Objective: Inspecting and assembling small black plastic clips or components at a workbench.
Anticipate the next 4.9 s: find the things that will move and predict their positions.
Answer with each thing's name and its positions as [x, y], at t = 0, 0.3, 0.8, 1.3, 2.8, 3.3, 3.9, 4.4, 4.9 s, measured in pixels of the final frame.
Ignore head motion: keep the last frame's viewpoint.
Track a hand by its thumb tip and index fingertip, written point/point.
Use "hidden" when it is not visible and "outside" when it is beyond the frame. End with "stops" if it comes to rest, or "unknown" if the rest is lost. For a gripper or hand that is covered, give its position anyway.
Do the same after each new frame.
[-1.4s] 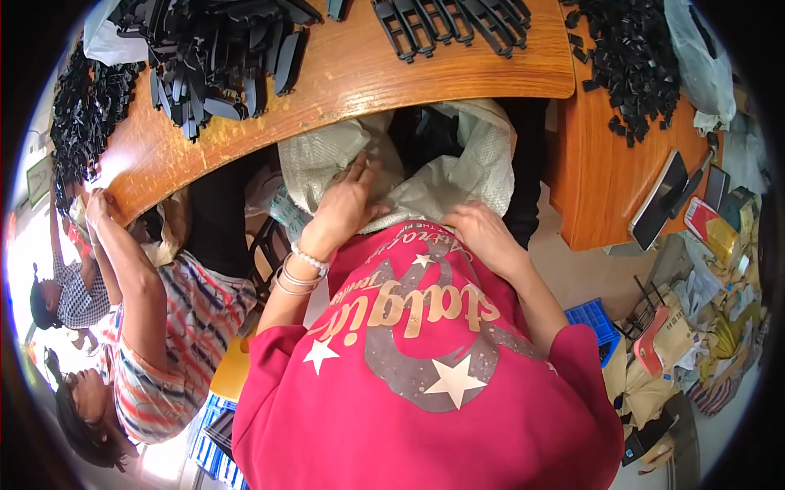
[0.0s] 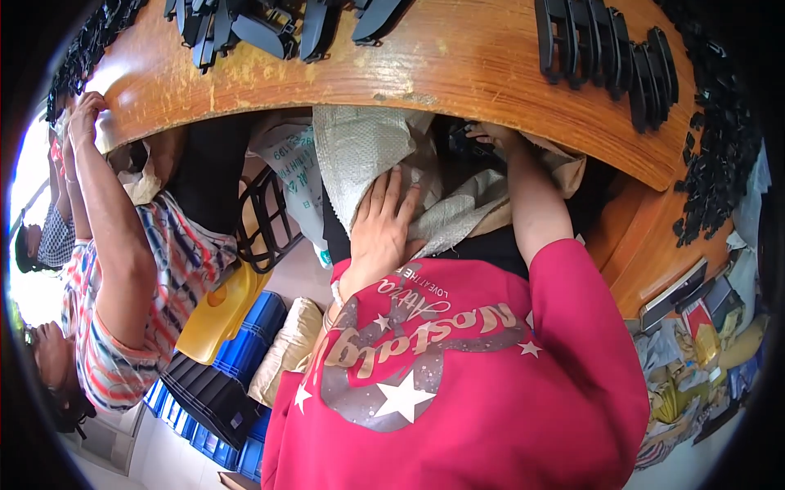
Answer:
white woven sack: [423, 184] [427, 174] [424, 182] [408, 188] [415, 159] [415, 162] [407, 170] [421, 161] [450, 161]
left hand: [416, 243]/[417, 185] [416, 240]/[413, 183] [418, 246]/[406, 187] [411, 235]/[408, 188] [364, 165]/[385, 135] [354, 167]/[358, 140] [334, 168]/[334, 146] [344, 158]/[349, 140] [423, 184]/[439, 150]
right hand: [467, 122]/[464, 116] [473, 124]/[462, 119] [471, 106]/[473, 108] [453, 159]/[453, 156] [479, 89]/[486, 83] [479, 119]/[481, 106] [455, 134]/[450, 120] [446, 118]/[438, 104] [442, 155]/[445, 136]

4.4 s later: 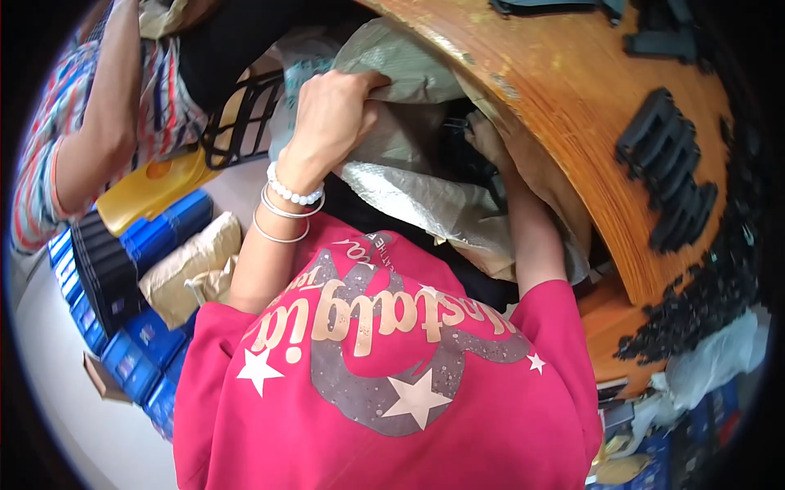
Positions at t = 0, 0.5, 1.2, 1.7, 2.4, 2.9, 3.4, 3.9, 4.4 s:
white woven sack: [435, 147] [468, 163] [502, 217] stops
row of long black plastic housings: [666, 165] [666, 165] [666, 165] [662, 151] [684, 160] [722, 195] [743, 203] stops
long black plastic housing: hidden hidden [603, 123] [621, 154] [631, 212] stops
small black plastic clip: hidden [727, 136] [727, 136] [727, 136] [727, 136] [718, 128] [722, 169] [712, 151] [710, 145]
left hand: [370, 97]/[385, 85] [433, 167]/[471, 147] [549, 100]/[577, 69] [572, 116]/[640, 126] [589, 184]/[652, 178] [683, 160]/[715, 116] [668, 182]/[695, 128] [669, 182]/[698, 129] [667, 192]/[701, 133]
right hand: [467, 128]/[471, 112] [458, 155]/[472, 141] [609, 95]/[624, 114] [680, 205]/[700, 183] [690, 140]/[696, 122] [712, 130]/[710, 131] [708, 147]/[707, 147] [708, 146]/[710, 152] [724, 226]/[726, 223]

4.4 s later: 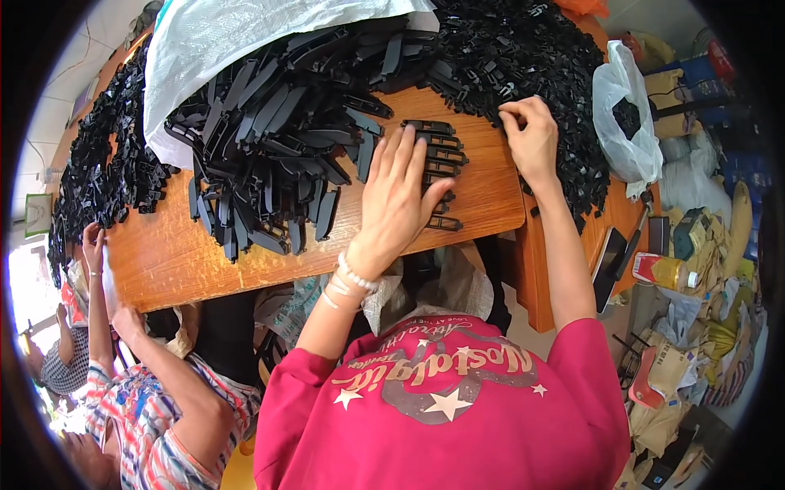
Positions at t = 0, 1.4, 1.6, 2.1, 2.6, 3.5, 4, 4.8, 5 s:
small black plastic clip: [504, 113] [509, 148] [507, 155] [449, 143] [447, 143] hidden hidden hidden hidden
small black plastic clip: hidden hidden hidden hidden hidden [471, 102] [470, 101] [452, 153] [451, 151]
left hand: [448, 184]/[420, 141] [495, 154]/[509, 134] [489, 167]/[495, 151] [435, 180]/[438, 160] [437, 183]/[441, 160] [435, 182]/[441, 160] [435, 187]/[438, 165] [434, 193]/[438, 174] [434, 192]/[439, 174]
right hand: [505, 112]/[504, 109] [507, 154]/[511, 139] [514, 162]/[517, 146] [458, 145]/[460, 139] [457, 148]/[456, 140] [468, 96]/[476, 108] [473, 97]/[475, 100] [462, 166]/[458, 156] [462, 166]/[457, 155]

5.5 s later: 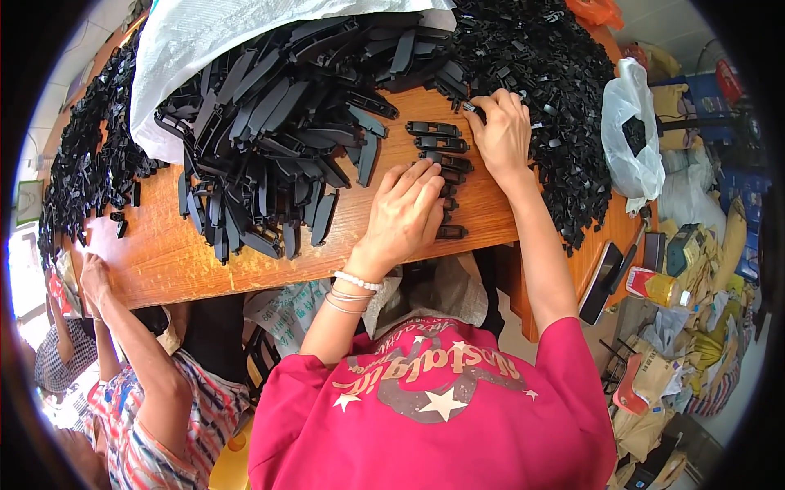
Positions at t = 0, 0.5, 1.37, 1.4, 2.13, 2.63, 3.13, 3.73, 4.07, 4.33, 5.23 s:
small black plastic clip: [469, 107] [484, 156] [446, 170] [446, 169] hidden hidden hidden hidden hidden hidden hidden
small black plastic clip: hidden hidden hidden hidden [472, 120] [436, 182] [434, 182] hidden hidden hidden hidden
small black plastic clip: hidden hidden hidden hidden hidden hidden hidden [459, 102] [491, 169] [471, 191] [434, 200]
left hand: [434, 199]/[440, 182] [423, 210]/[433, 190] [423, 215]/[433, 193] [423, 215]/[432, 193] [418, 219]/[432, 195] [421, 226]/[427, 201] [421, 227]/[426, 200] [418, 223]/[428, 200] [415, 256]/[423, 231] [416, 253]/[425, 231] [422, 241]/[425, 217]
right hand: [472, 111]/[477, 102] [481, 160]/[486, 146] [453, 181]/[451, 174] [453, 180]/[452, 173] [474, 127]/[475, 124] [441, 183]/[444, 181] [442, 178]/[450, 178] [457, 103]/[464, 89] [489, 172]/[492, 161] [474, 196]/[472, 184] [440, 205]/[442, 200]

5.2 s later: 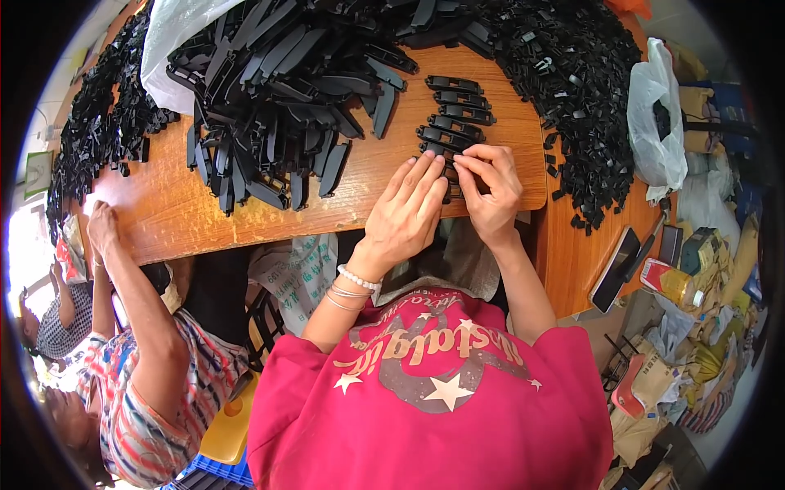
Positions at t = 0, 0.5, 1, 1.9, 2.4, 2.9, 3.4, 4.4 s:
small black plastic clip: hidden hidden hidden hidden [536, 115] [463, 192] stops
left hand: [437, 202]/[441, 177] [429, 207]/[437, 184] [420, 212]/[431, 190] [424, 206]/[427, 183] [428, 206]/[431, 183] [434, 227]/[443, 210] stops
right hand: [458, 166]/[460, 160] [552, 164]/[554, 157] [554, 141]/[554, 130] [493, 152]/[495, 152] [536, 120]/[541, 118] [475, 203]/[475, 194] stops

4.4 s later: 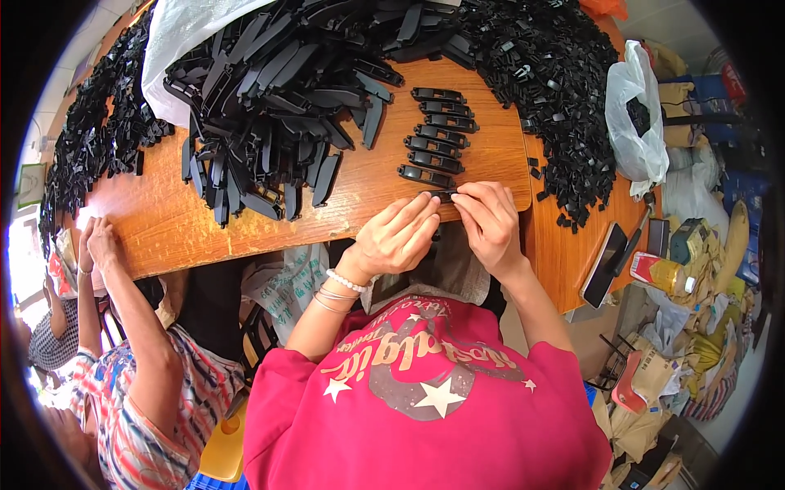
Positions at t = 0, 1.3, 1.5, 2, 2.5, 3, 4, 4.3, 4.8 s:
left hand: [425, 233]/[434, 213] [407, 181]/[414, 174] [374, 167]/[377, 156] [356, 114]/[362, 86] [449, 266]/[463, 254] [427, 227]/[433, 201] [435, 221]/[437, 197] [439, 212]/[435, 180] [442, 214]/[438, 180]
right hand: [461, 206]/[460, 197] [616, 246]/[614, 248] [580, 218]/[579, 217] [410, 242]/[407, 236] [537, 186]/[509, 208] [533, 161]/[495, 194] [512, 130]/[480, 175] [539, 126]/[502, 163] [524, 121]/[491, 161]

